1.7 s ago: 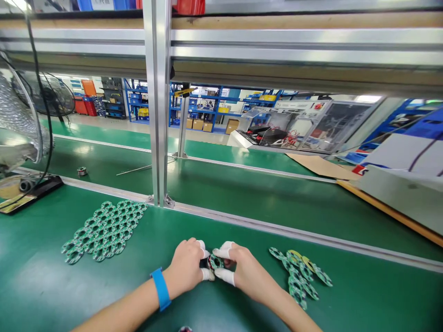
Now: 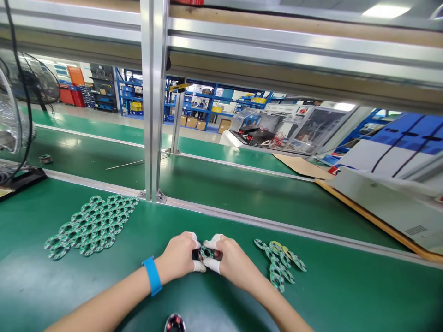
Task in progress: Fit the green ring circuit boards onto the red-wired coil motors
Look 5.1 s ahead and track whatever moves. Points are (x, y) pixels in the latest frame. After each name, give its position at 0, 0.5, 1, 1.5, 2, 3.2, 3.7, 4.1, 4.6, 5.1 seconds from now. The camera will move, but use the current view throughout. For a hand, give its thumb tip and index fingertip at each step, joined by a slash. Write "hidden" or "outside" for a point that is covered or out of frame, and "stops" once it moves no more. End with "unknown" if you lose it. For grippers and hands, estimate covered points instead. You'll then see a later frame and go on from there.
red-wired coil motor: (201, 255) (203, 256) (204, 254) (205, 257) (212, 256) (204, 255) stops
left hand: (204, 271)/(197, 254) (207, 274)/(201, 260) (209, 275)/(202, 257) (210, 279)/(203, 250) (206, 262)/(205, 268) (212, 278)/(204, 250) (211, 275)/(202, 259) (210, 271)/(203, 260) (202, 263)/(207, 258) (195, 257)/(209, 247)
right hand: (209, 260)/(212, 264) (210, 263)/(211, 265) (211, 262)/(203, 249) (214, 251)/(208, 240) (210, 267)/(202, 249) (210, 262)/(206, 243) (210, 260)/(205, 249) stops

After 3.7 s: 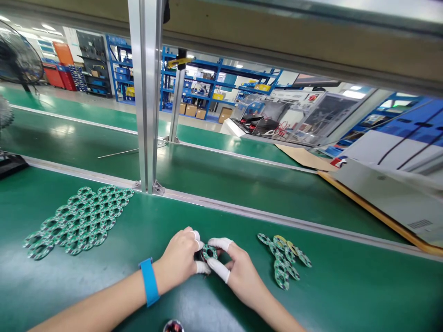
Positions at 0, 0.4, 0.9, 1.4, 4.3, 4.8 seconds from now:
left hand: (212, 273)/(202, 256) (211, 269)/(203, 257) (202, 262)/(208, 256) (195, 255)/(211, 244) (214, 274)/(210, 239) (212, 271)/(209, 254)
right hand: (211, 258)/(206, 247) (209, 259)/(205, 249) (209, 262)/(206, 250) (209, 262)/(206, 250) (218, 241)/(219, 238) (227, 262)/(222, 258)

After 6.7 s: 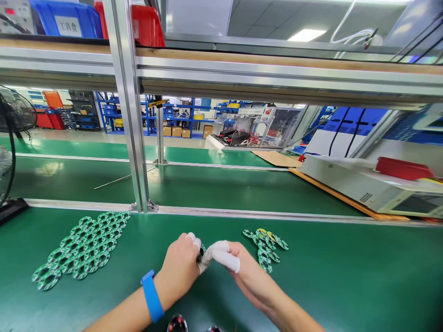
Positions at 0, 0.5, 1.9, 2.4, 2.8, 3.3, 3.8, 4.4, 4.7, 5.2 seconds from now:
red-wired coil motor: (200, 253) (202, 255) (204, 258) (205, 249) (172, 196) (108, 197) stops
green ring circuit board: (202, 252) (204, 255) (207, 258) (208, 248) (173, 194) (108, 195) stops
red-wired coil motor: outside outside outside (195, 306) (195, 280) (196, 255) (193, 256) (192, 257) (194, 257) (196, 258)
left hand: (200, 255)/(198, 253) (212, 270)/(206, 261) (210, 273)/(207, 261) (207, 249)/(204, 244) (179, 200)/(174, 190) (189, 269)/(202, 237) (195, 274)/(201, 235) (197, 272)/(204, 238) (196, 273)/(205, 250) (195, 269)/(206, 245)
right hand: (210, 251)/(209, 265) (210, 250)/(208, 252) (210, 253)/(206, 256) (214, 264)/(210, 265) unknown

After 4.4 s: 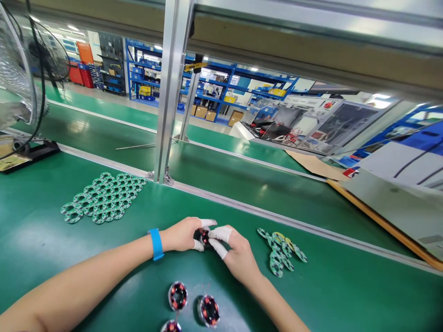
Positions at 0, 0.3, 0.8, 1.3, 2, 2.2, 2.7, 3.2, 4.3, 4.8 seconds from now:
red-wired coil motor: (203, 237) (205, 238) (207, 239) (205, 241) (203, 224) (208, 229) (208, 233) (207, 230) (205, 225) (208, 229)
left hand: (204, 251)/(218, 224) (203, 252)/(216, 235) (203, 248)/(218, 230) (205, 247)/(213, 243) (198, 229)/(211, 220) (204, 233)/(215, 225) (206, 238)/(215, 233) (205, 239)/(214, 229) (205, 239)/(213, 220) (208, 241)/(215, 225)
right hand: (212, 238)/(207, 238) (219, 243)/(211, 241) (219, 246)/(209, 237) (215, 258)/(207, 255) (235, 235)/(229, 229) (222, 236)/(217, 235) (226, 235)/(222, 240) (219, 235)/(215, 238) (229, 240)/(222, 233) (214, 238)/(212, 237)

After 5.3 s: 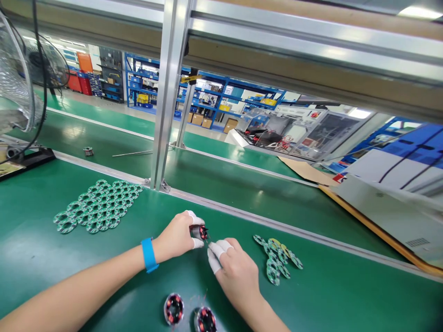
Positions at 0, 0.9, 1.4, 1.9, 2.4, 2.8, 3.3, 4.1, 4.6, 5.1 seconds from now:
red-wired coil motor: (200, 232) (200, 246) (200, 246) (199, 241) (201, 244) stops
green ring circuit board: (259, 240) (260, 237) (235, 239) (234, 240) (234, 240) (234, 240) (234, 240) (206, 244) stops
left hand: (201, 243)/(205, 228) (193, 256)/(209, 231) (196, 232)/(201, 233) (201, 255)/(204, 242) (200, 255)/(200, 243) (201, 260)/(203, 242) (195, 246)/(209, 231) (205, 264)/(195, 247) (205, 262)/(195, 248) (203, 260)/(194, 247)
right hand: (214, 247)/(209, 251) (256, 228)/(254, 227) (239, 244)/(231, 229) (206, 259)/(207, 257) (212, 252)/(208, 255) (210, 254)/(206, 258) (232, 239)/(235, 231) (207, 250)/(202, 238) (206, 251)/(202, 239) (203, 249)/(200, 238)

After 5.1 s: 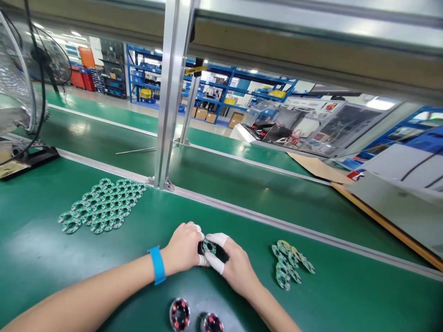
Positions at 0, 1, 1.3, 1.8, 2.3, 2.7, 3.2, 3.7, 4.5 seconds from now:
red-wired coil motor: (204, 247) (205, 248) (206, 250) (207, 252) (209, 252) (210, 251) (214, 252) (218, 264) (215, 259)
green ring circuit board: (210, 246) (211, 246) (213, 246) (212, 250) (212, 249) (213, 248) (216, 249) (219, 259) (218, 256)
left hand: (209, 262)/(199, 248) (209, 267)/(199, 251) (210, 268)/(200, 252) (210, 267)/(201, 254) (213, 268)/(203, 251) (212, 271)/(206, 245) (207, 268)/(209, 270) (204, 263)/(219, 238) (220, 283)/(216, 246)
right hand: (209, 251)/(205, 239) (208, 251)/(206, 248) (211, 251)/(206, 246) (210, 257)/(207, 249) (214, 256)/(209, 236) (217, 260)/(208, 239) (218, 259)/(208, 242) (238, 277)/(228, 274) (229, 270)/(235, 277)

